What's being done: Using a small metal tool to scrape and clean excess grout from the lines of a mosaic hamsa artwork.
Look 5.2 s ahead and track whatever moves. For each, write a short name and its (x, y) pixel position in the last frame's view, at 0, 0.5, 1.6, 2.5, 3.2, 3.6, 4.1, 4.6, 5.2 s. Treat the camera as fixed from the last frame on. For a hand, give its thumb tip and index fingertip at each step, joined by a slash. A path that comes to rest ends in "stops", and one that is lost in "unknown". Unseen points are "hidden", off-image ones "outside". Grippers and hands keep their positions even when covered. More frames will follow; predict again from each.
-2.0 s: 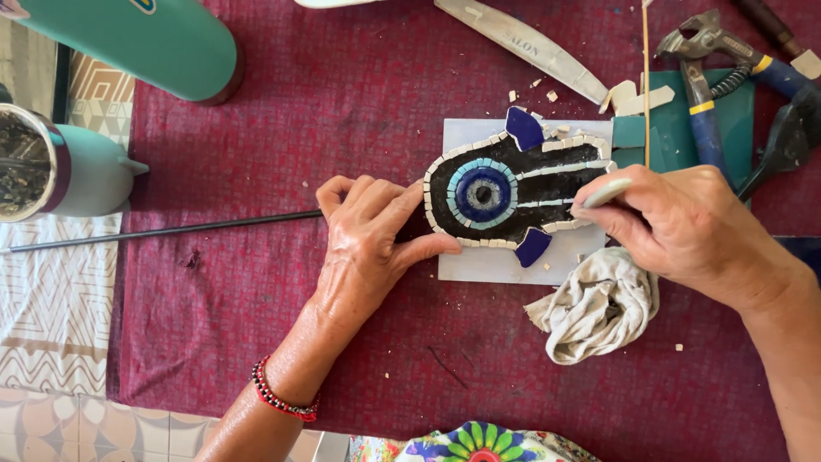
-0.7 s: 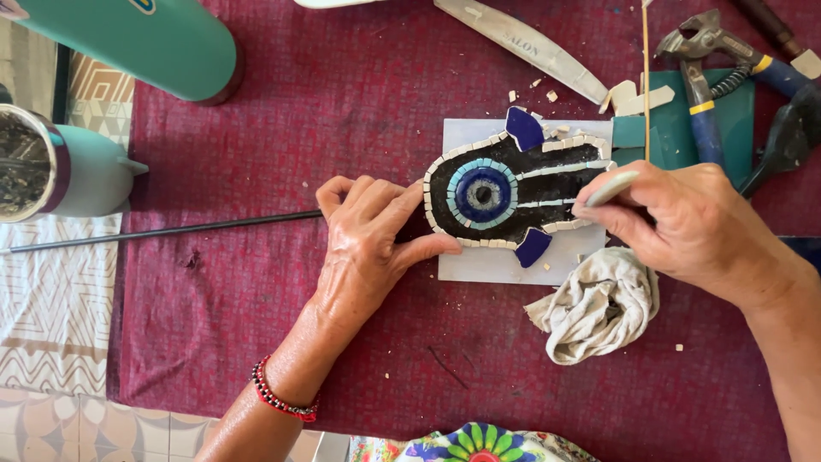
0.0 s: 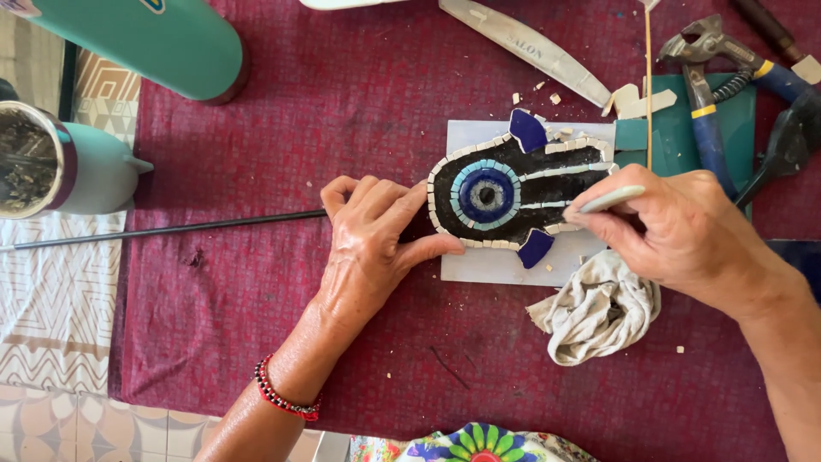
small metal scraping tool with pale handle: (598, 204) (591, 209) (587, 212) (595, 207) (601, 204) (602, 208) (607, 201) (614, 194) (604, 196)

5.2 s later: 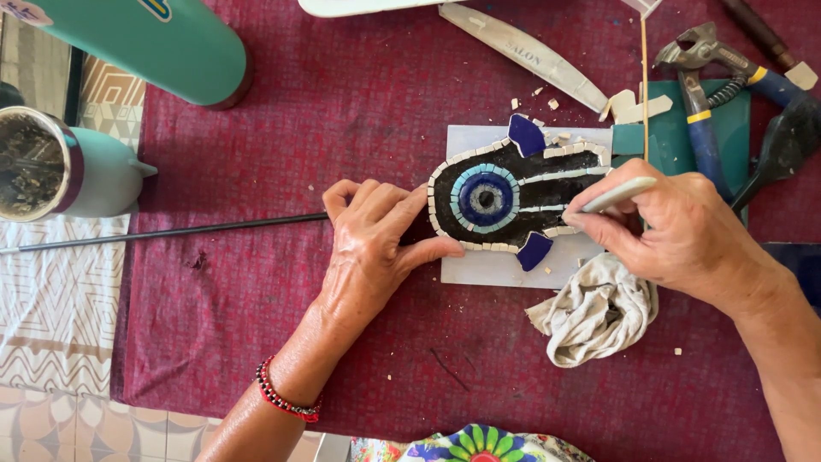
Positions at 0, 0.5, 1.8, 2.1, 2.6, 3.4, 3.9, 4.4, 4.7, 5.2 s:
right hand: (579, 222)/(589, 203) (569, 218)/(588, 201) (564, 222)/(579, 207) (562, 222)/(578, 203) (568, 218)/(582, 198) (573, 206)/(592, 187) (572, 215)/(588, 196) (573, 217)/(590, 199) (570, 219)/(584, 204) (575, 213)/(589, 195)

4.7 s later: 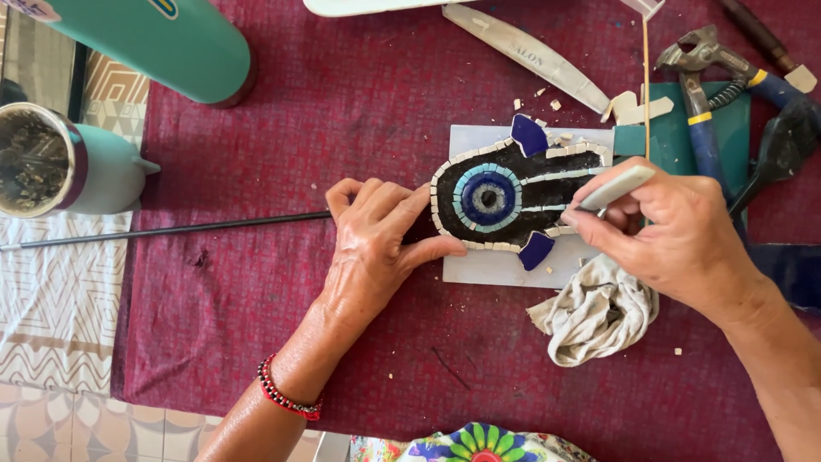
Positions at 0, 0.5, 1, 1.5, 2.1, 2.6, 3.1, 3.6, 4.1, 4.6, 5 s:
small metal scraping tool with pale handle: (603, 195) (608, 191) (598, 195) (604, 192) (701, 195) (619, 291) (589, 278) (579, 282) (582, 280) stops
left hand: (462, 249)/(435, 192) (462, 248)/(435, 193) (462, 248)/(435, 193) (463, 248)/(435, 193) (463, 242)/(438, 185) (420, 205)/(432, 187) (407, 196)/(430, 181) (528, 305)/(537, 263) (528, 310)/(527, 260) stops
right hand: (571, 220)/(584, 205) (575, 213)/(590, 195) (570, 221)/(578, 206) (575, 222)/(586, 207) (625, 205)/(616, 190) (579, 264)/(593, 255) (552, 261)/(570, 257) (552, 268)/(558, 263) (552, 262)/(560, 261) (552, 256)/(559, 263) (550, 252)/(562, 265)

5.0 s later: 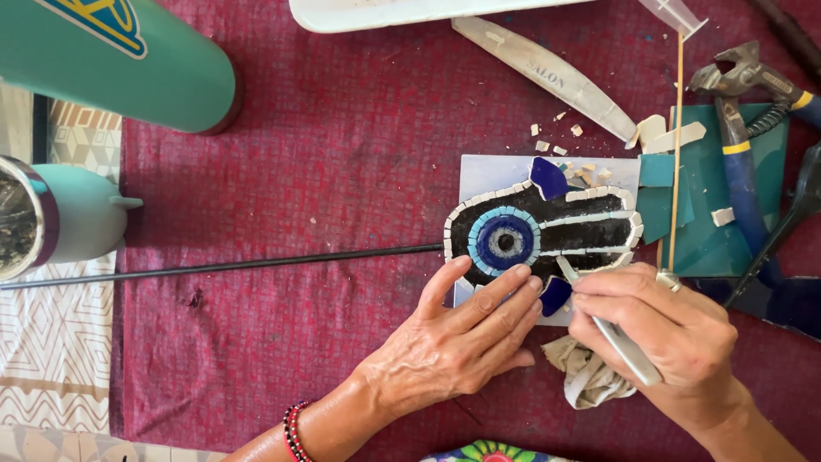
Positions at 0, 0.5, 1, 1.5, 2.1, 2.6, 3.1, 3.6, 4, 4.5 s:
small metal scraping tool with pale handle: (604, 325) (611, 333) (602, 327) (600, 326) (609, 322) (615, 327) (668, 317) (626, 366) (695, 361) (704, 241)
left hand: (542, 353)/(538, 305) (539, 353)/(538, 302) (539, 353)/(538, 302) (539, 351)/(537, 303) (540, 353)/(537, 303) (540, 351)/(538, 303) (542, 355)/(542, 318) (524, 316)/(542, 321) (535, 330)/(533, 312) (563, 374)/(546, 318)
right hand: (566, 296)/(578, 311) (573, 300)/(587, 313) (565, 303)/(574, 308) (566, 299)/(575, 308) (568, 296)/(583, 307) (572, 304)/(589, 314) (612, 294)/(650, 298) (579, 376)/(606, 366) (622, 368)/(657, 353) (676, 243)/(680, 235)

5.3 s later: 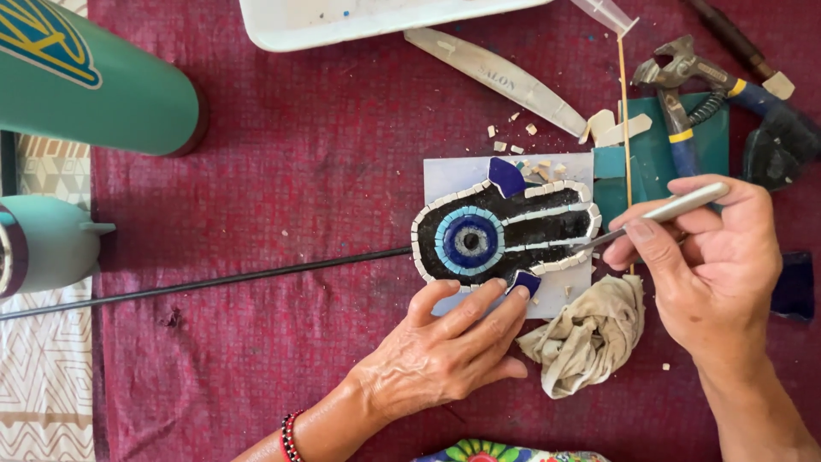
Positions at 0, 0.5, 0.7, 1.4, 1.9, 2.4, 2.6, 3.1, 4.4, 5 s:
small metal scraping tool with pale handle: (649, 219) (639, 221) (628, 225) (636, 221) (623, 230) (614, 241) (598, 246) (590, 255) stops
right hand: (636, 220)/(682, 195) (626, 222)/(669, 192) (614, 228)/(661, 199) (621, 225)/(666, 191) (611, 243)/(650, 191) (606, 249)/(666, 181) (590, 257)/(645, 188) (568, 263)/(590, 249) (576, 259)/(580, 243) (570, 265)/(574, 248)

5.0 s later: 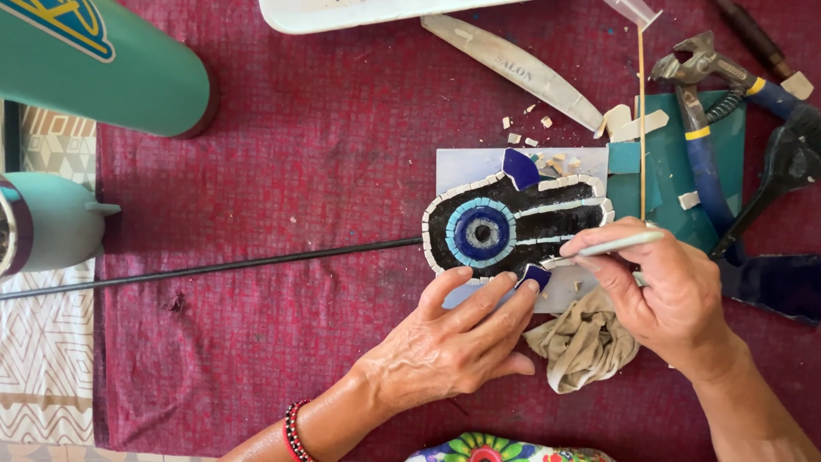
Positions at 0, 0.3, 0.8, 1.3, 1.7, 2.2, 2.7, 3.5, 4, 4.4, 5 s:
small metal scraping tool with pale handle: (603, 248) (609, 245) (602, 241) (620, 236) (603, 244) (624, 238) (608, 249) (588, 257) (593, 244) (597, 243) (616, 235)
right hand: (581, 261)/(586, 244) (580, 256)/(592, 240) (575, 254)/(589, 240) (584, 244)/(601, 234) (577, 255)/(587, 243) (593, 246)/(612, 233) (574, 259)/(591, 244) (559, 265)/(567, 252) (564, 257)/(579, 243) (570, 256)/(593, 240) (583, 247)/(616, 233)

